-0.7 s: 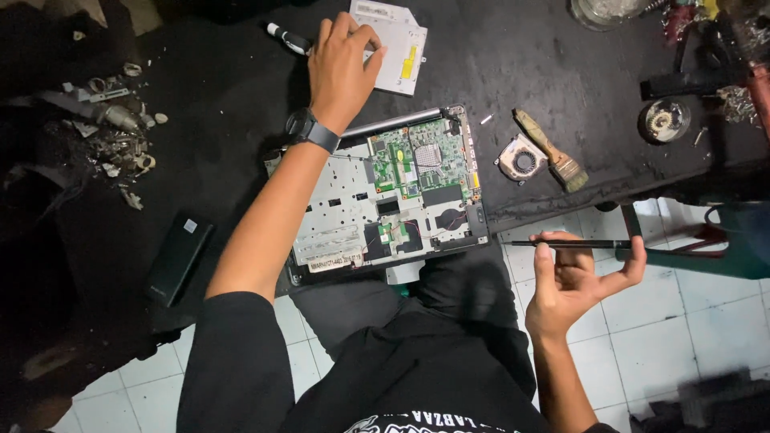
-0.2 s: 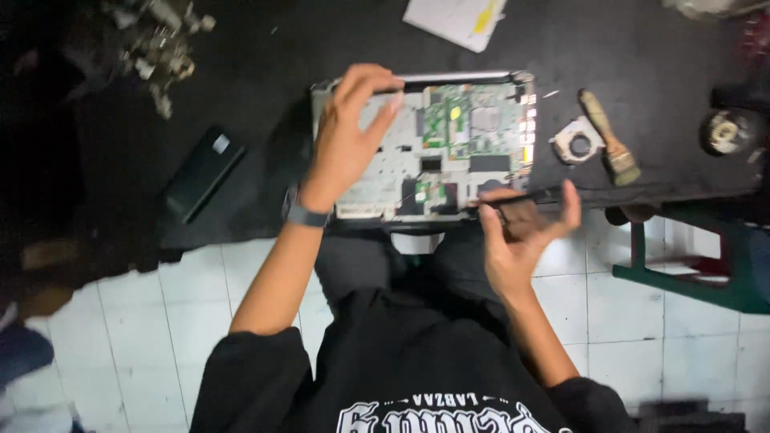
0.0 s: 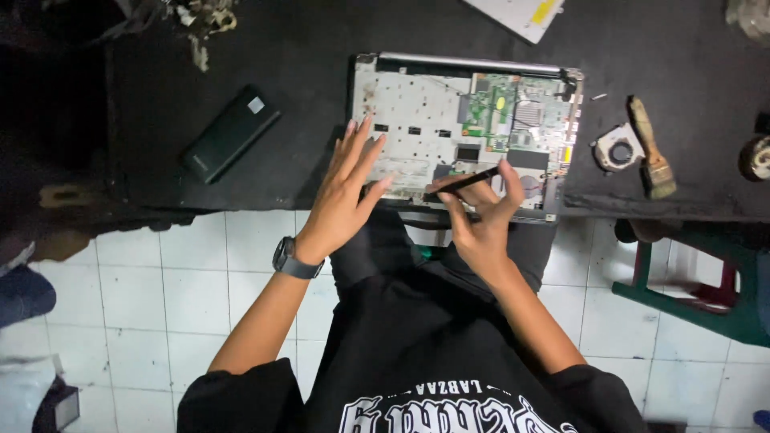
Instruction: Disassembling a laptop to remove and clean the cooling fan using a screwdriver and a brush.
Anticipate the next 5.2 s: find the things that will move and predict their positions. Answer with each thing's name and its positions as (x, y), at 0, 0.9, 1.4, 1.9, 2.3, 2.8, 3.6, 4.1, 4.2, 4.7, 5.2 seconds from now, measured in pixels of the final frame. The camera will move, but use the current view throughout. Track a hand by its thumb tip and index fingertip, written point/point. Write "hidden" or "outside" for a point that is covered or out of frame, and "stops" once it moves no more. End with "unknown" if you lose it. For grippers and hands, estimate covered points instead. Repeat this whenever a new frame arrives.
thin black screwdriver: (467, 182) (432, 193) (434, 196) (416, 209) (417, 205) (412, 206) (414, 208) (411, 210) (417, 207) (490, 181) (439, 191)
left hand: (394, 180)/(391, 135) (397, 193)/(390, 149) (398, 194)/(391, 150) (398, 194)/(389, 149) (400, 196)/(392, 150) (398, 197)/(395, 153) (393, 200)/(393, 158) (394, 204)/(392, 158) (390, 203)/(392, 158) (393, 186)/(397, 171) (396, 201)/(398, 193)
right hand: (446, 193)/(507, 154) (426, 201)/(452, 173) (429, 202)/(458, 175) (408, 212)/(404, 205) (403, 213)/(408, 204) (410, 210)/(409, 202) (413, 207)/(421, 195) (408, 209)/(420, 202) (414, 206)/(430, 193) (454, 190)/(536, 162) (423, 201)/(460, 171)

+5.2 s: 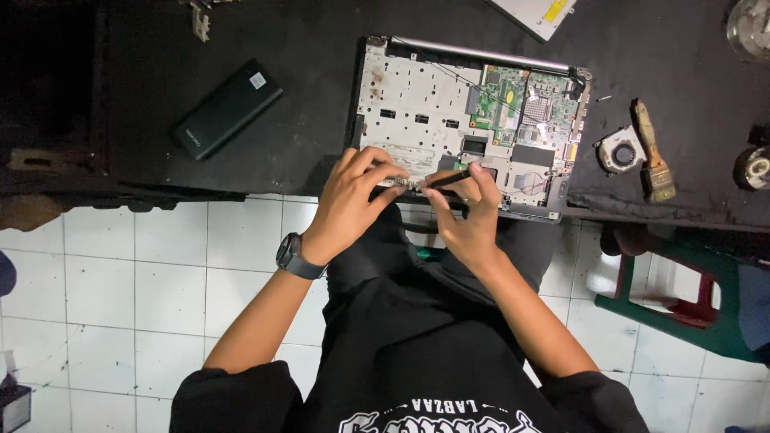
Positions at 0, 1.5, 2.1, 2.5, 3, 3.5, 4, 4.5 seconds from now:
thin black screwdriver: (448, 179) (558, 187) (575, 270) (583, 281) (586, 264) (588, 253) (619, 207) (605, 187)
black laptop speaker strip with red wire: hidden (374, 191) (374, 191) (374, 191) (374, 191) (374, 191) (366, 183) (405, 201)
left hand: (401, 189)/(403, 180) (477, 189)/(484, 190) outside outside (404, 93)/(382, 107) (369, 134)/(344, 145) (376, 128)/(362, 151) (420, 163)/(410, 182)
right hand: (429, 190)/(472, 157) (521, 189)/(639, 180) (562, 272)/(620, 266) (571, 278)/(628, 275) (594, 259)/(650, 257) (592, 250)/(588, 242) (568, 209)/(586, 206) (552, 195)/(570, 206)

